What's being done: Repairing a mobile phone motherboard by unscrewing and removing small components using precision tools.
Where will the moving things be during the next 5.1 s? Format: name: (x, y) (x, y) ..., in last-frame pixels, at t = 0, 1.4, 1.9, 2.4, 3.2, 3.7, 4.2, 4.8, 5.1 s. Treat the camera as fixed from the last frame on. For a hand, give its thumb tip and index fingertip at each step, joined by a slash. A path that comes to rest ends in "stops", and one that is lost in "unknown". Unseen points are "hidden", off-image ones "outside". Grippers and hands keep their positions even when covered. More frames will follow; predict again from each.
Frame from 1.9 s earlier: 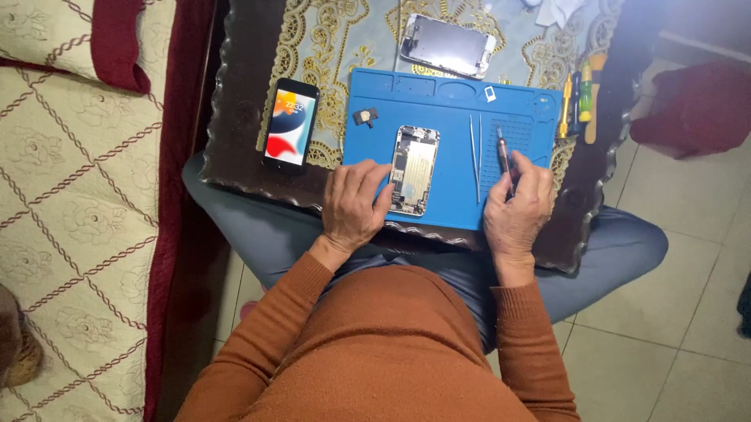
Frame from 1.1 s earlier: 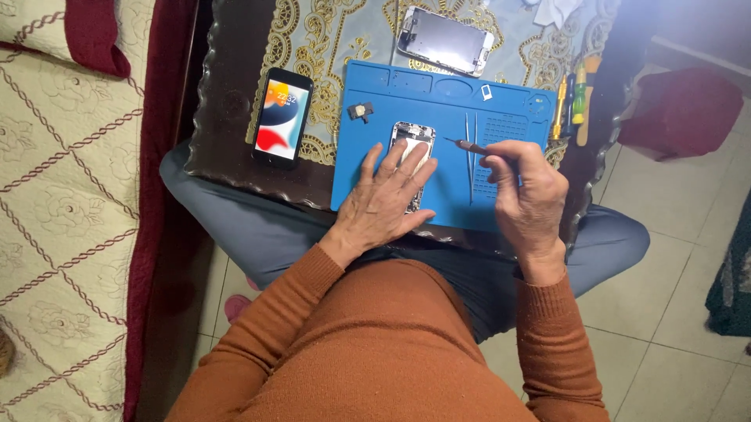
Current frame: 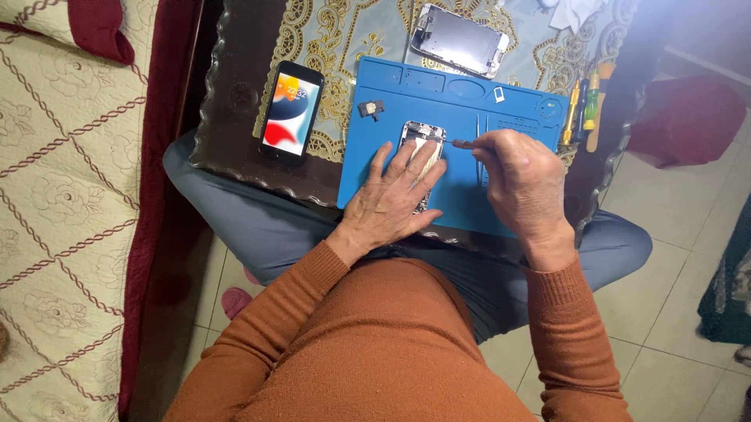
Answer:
precision screwdriver with copper-coloured handle: (472, 145) (462, 141) (451, 139) (449, 137) (440, 134) (478, 156) (456, 147) stops
left hand: (443, 213)/(447, 162) (445, 213)/(443, 166) (445, 211)/(443, 166) (445, 211)/(442, 166) (443, 210)/(444, 164) (441, 214)/(440, 175) (431, 200)/(427, 176) stops
right hand: (477, 150)/(480, 148) (465, 142)/(475, 136) (455, 137)/(459, 136) (453, 136)/(457, 135) (442, 126)/(461, 140) (482, 158)/(481, 156) (460, 149)/(463, 149) (454, 145)/(458, 145) (454, 142)/(459, 147)

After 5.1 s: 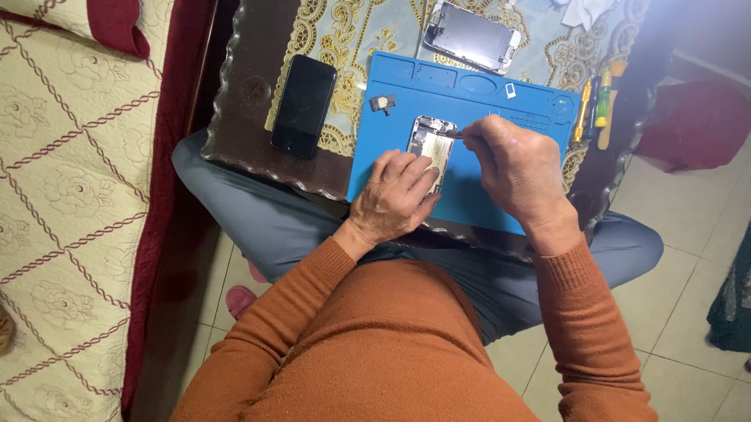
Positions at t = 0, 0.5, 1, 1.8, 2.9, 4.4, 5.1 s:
precision screwdriver with copper-coloured handle: (462, 136) (446, 128) (454, 132) (528, 165) (530, 174) stops
small black phone component with silver disc: (383, 103) (383, 103) (383, 103) (383, 103) (383, 103) (411, 122) (426, 144)
left hand: (443, 192)/(437, 171) (443, 192)/(435, 174) (442, 193)/(434, 174) (408, 181)/(402, 172) (407, 132)/(407, 134) (404, 127)/(398, 112) (415, 147)/(413, 133)
right hand: (465, 135)/(470, 139) (459, 118)/(468, 132) (464, 125)/(470, 127) (510, 187)/(517, 173) (499, 188)/(502, 173) (502, 191)/(499, 182) (428, 164)/(444, 148)

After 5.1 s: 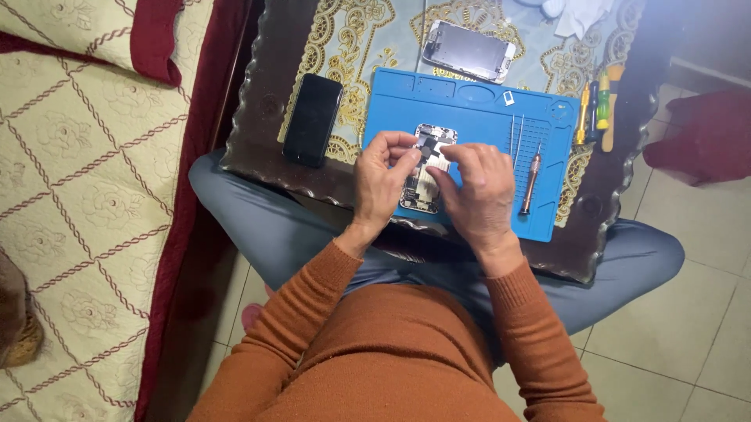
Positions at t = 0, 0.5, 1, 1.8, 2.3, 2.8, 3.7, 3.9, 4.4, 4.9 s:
small black phone component with silver disc: (427, 148) (435, 154) (428, 140) stops
left hand: (417, 152)/(415, 139) (411, 152)/(411, 141) (415, 152)/(411, 141) (416, 152)/(412, 140) (420, 147)/(427, 134) (425, 138)/(427, 141) (417, 145)/(418, 126) (413, 153)/(413, 133) (425, 152)/(424, 144) (420, 157)/(422, 143)
right hand: (429, 166)/(443, 150) (445, 159)/(449, 156) (441, 142)/(446, 139) (438, 148)/(440, 143) (444, 147)/(442, 146) (445, 150)/(443, 143) (443, 151)/(438, 137) (446, 152)/(439, 135) (446, 152)/(442, 136) (527, 189)/(542, 180)

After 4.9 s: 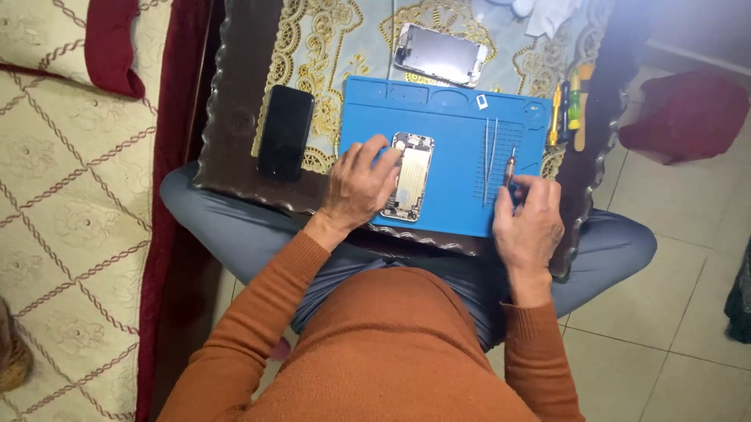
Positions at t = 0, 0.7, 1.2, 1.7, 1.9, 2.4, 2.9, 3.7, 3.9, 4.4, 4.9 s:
precision screwdriver with copper-coloured handle: (510, 179) (524, 175) (427, 167) (430, 172) (428, 172) (433, 169) (438, 170) (451, 170) stops
left hand: (396, 166)/(397, 153) (390, 178)/(390, 160) (397, 178)/(395, 153) (396, 177)/(395, 152) (395, 177)/(396, 154) (385, 154)/(385, 132) (399, 151)/(400, 147) (403, 141)/(398, 144) (406, 140)/(399, 142) (405, 140)/(405, 130) (407, 140)/(405, 130)
right hand: (503, 191)/(517, 182) (522, 186)/(530, 189) (432, 173)/(421, 163) (435, 177)/(428, 167) (432, 180)/(425, 170) (441, 177)/(435, 165) (446, 177)/(440, 163) (460, 183)/(455, 164) (458, 181)/(456, 168) stops

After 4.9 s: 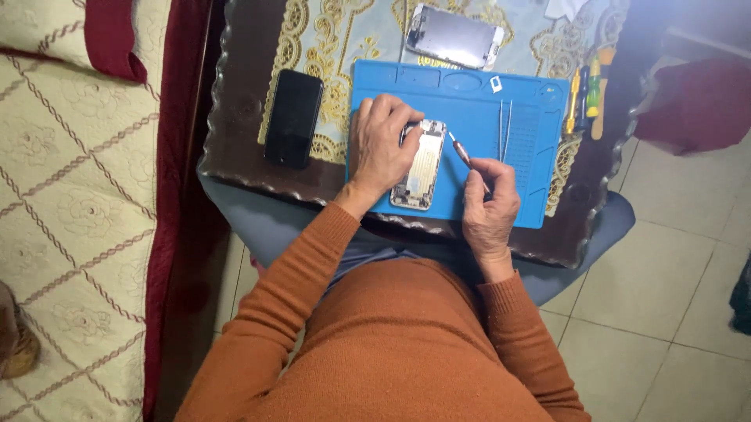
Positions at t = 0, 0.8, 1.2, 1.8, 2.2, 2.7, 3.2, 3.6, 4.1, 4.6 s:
precision screwdriver with copper-coloured handle: (468, 162) (465, 108) (469, 108) (494, 112) (503, 122) (504, 155) (498, 163) (479, 172) (477, 177) (472, 184)
opened phone chassis with exposed motherboard: (418, 165) (418, 165) (418, 165) (418, 165) (418, 165) (422, 161) (436, 153) stops
left hand: (420, 131)/(418, 120) (402, 117)/(408, 106) (400, 118)/(407, 109) (490, 238)/(497, 234) (492, 245)/(490, 232) (425, 206)/(427, 164) (423, 160)/(422, 154) (422, 148)/(429, 149) (425, 155)/(429, 156) (413, 155)/(423, 164)
right hand: (476, 171)/(474, 162) (472, 113)/(470, 105) (477, 111)/(474, 106) (502, 115)/(499, 109) (511, 127)/(507, 119) (518, 159)/(514, 150) (514, 166)/(509, 159) (499, 173)/(492, 169) (497, 177)/(490, 173) (494, 187)/(485, 181)

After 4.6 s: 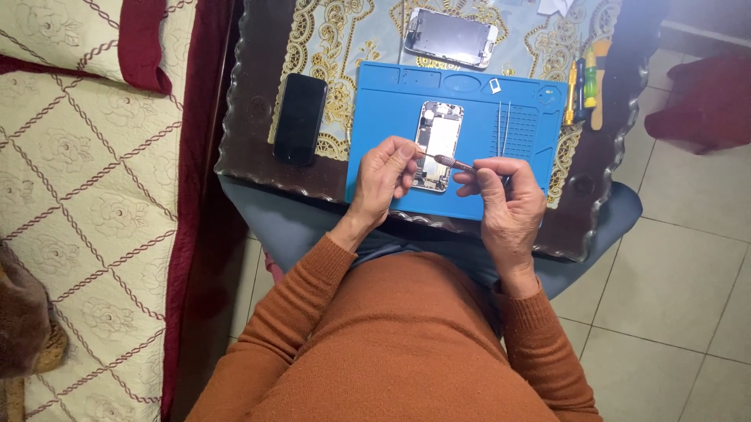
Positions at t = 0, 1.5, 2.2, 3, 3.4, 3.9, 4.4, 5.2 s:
precision screwdriver with copper-coloured handle: (462, 166) (465, 166) (461, 116) (454, 113) (453, 113) (466, 113) (473, 135) (458, 148)
left hand: (409, 144)/(420, 154) (403, 142)/(413, 149) (423, 137)/(425, 111) (423, 125)/(424, 114) (423, 124)/(425, 114) (422, 126)/(424, 113) (409, 121)/(415, 125) (415, 130)/(423, 138)
right hand: (482, 167)/(476, 164) (483, 166)/(477, 165) (461, 111)/(465, 114) (456, 106)/(458, 108) (454, 108)/(457, 110) (474, 106)/(473, 110) (488, 141)/(479, 136) (473, 154)/(462, 151)

